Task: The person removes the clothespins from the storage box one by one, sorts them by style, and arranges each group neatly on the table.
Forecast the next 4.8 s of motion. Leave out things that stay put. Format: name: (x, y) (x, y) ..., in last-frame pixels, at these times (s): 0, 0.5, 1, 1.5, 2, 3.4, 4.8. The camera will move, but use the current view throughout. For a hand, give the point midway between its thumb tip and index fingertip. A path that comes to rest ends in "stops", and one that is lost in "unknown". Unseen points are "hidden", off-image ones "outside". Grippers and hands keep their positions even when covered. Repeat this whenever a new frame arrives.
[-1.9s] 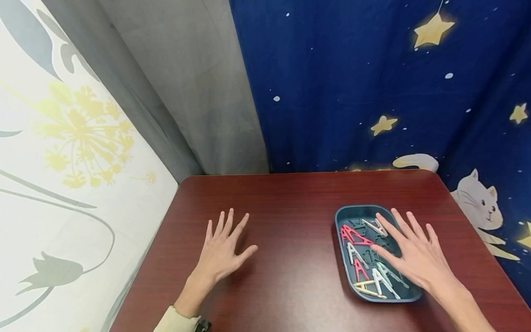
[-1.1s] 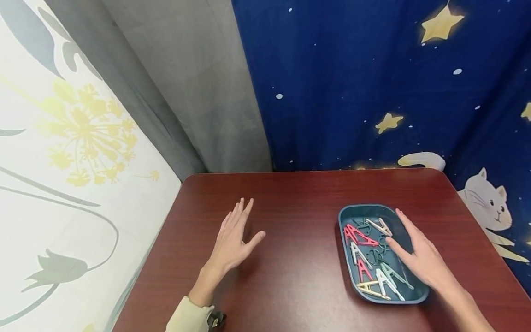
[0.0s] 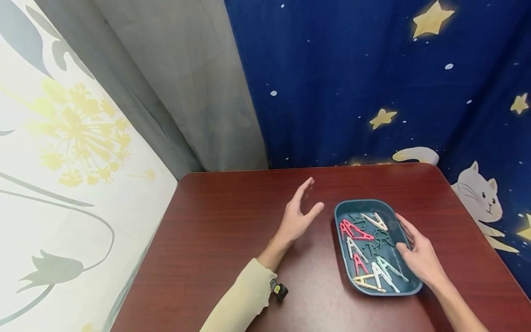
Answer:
red clothespin: (363, 234) (363, 234) (363, 234) hidden hidden (380, 225) (330, 187)
left hand: (314, 191) (349, 195) (369, 209) (372, 229) (369, 232) (380, 225) (319, 185)

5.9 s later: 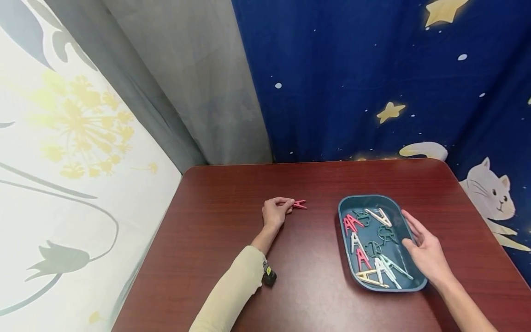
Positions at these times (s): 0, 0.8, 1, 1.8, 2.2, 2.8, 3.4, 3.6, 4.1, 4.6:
red clothespin: (354, 221) (354, 221) (354, 221) (354, 221) hidden hidden hidden hidden (365, 223) (368, 225)
left hand: (289, 200) (288, 199) (287, 189) (343, 181) (362, 196) (364, 206) (360, 213) (362, 214) (364, 215) (366, 223)

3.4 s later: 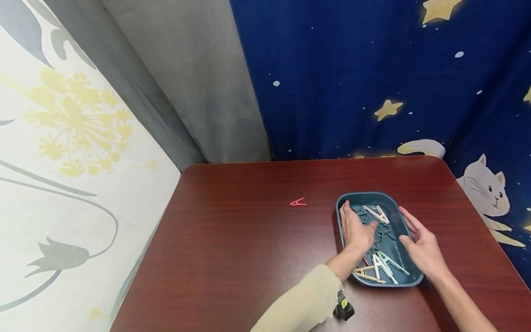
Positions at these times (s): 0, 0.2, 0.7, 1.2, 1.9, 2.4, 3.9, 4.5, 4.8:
red clothespin: hidden hidden (363, 221) (366, 223) (372, 228) (376, 215) (336, 188) (308, 195) (302, 206)
left hand: (358, 210) (360, 212) (362, 212) (364, 220) (367, 222) (376, 212) (331, 185) (301, 197) (296, 208)

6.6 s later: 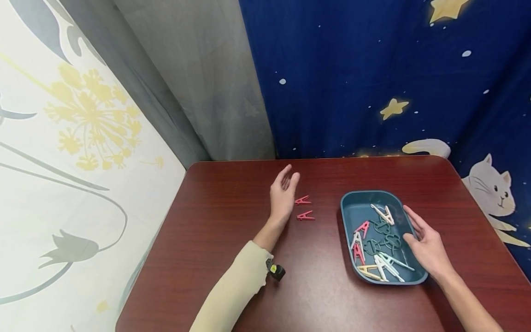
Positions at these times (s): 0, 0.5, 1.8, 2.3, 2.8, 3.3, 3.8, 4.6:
red clothespin: (363, 229) (363, 229) (363, 229) (369, 222) (373, 225) (373, 214) (383, 220) (383, 208)
left hand: (292, 170) (340, 175) (366, 217) (366, 225) (369, 219) (371, 210) (379, 209) (377, 198)

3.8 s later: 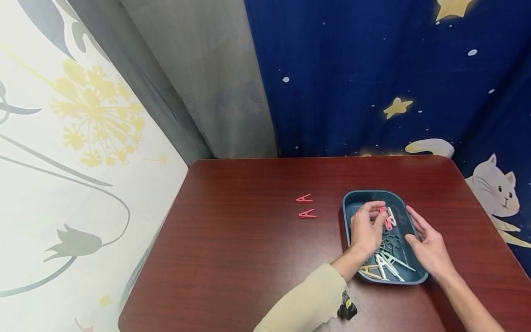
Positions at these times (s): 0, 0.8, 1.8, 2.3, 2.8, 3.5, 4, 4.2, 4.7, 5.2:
red clothespin: (386, 219) (386, 207) (339, 205) (316, 220) (311, 229) stops
left hand: (382, 208) (379, 197) (332, 207) (309, 223) (304, 230) (303, 233) (304, 231) (302, 219) (340, 192) (377, 227)

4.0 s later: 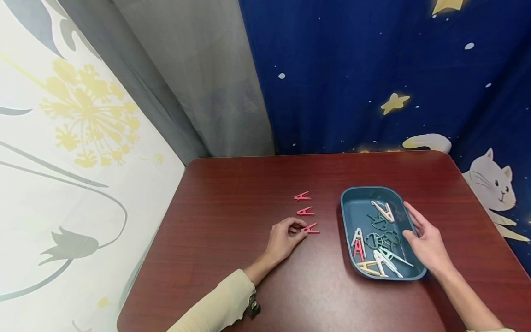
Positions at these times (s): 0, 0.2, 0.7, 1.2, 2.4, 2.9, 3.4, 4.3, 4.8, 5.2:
red clothespin: (358, 248) (358, 248) (358, 248) (358, 248) (363, 253) (366, 255) (381, 240) (346, 184) (313, 204) (308, 235)
left hand: (302, 229) (301, 217) (338, 190) (375, 224) (358, 257) (366, 259) (383, 239) (341, 182) (305, 201) (297, 232)

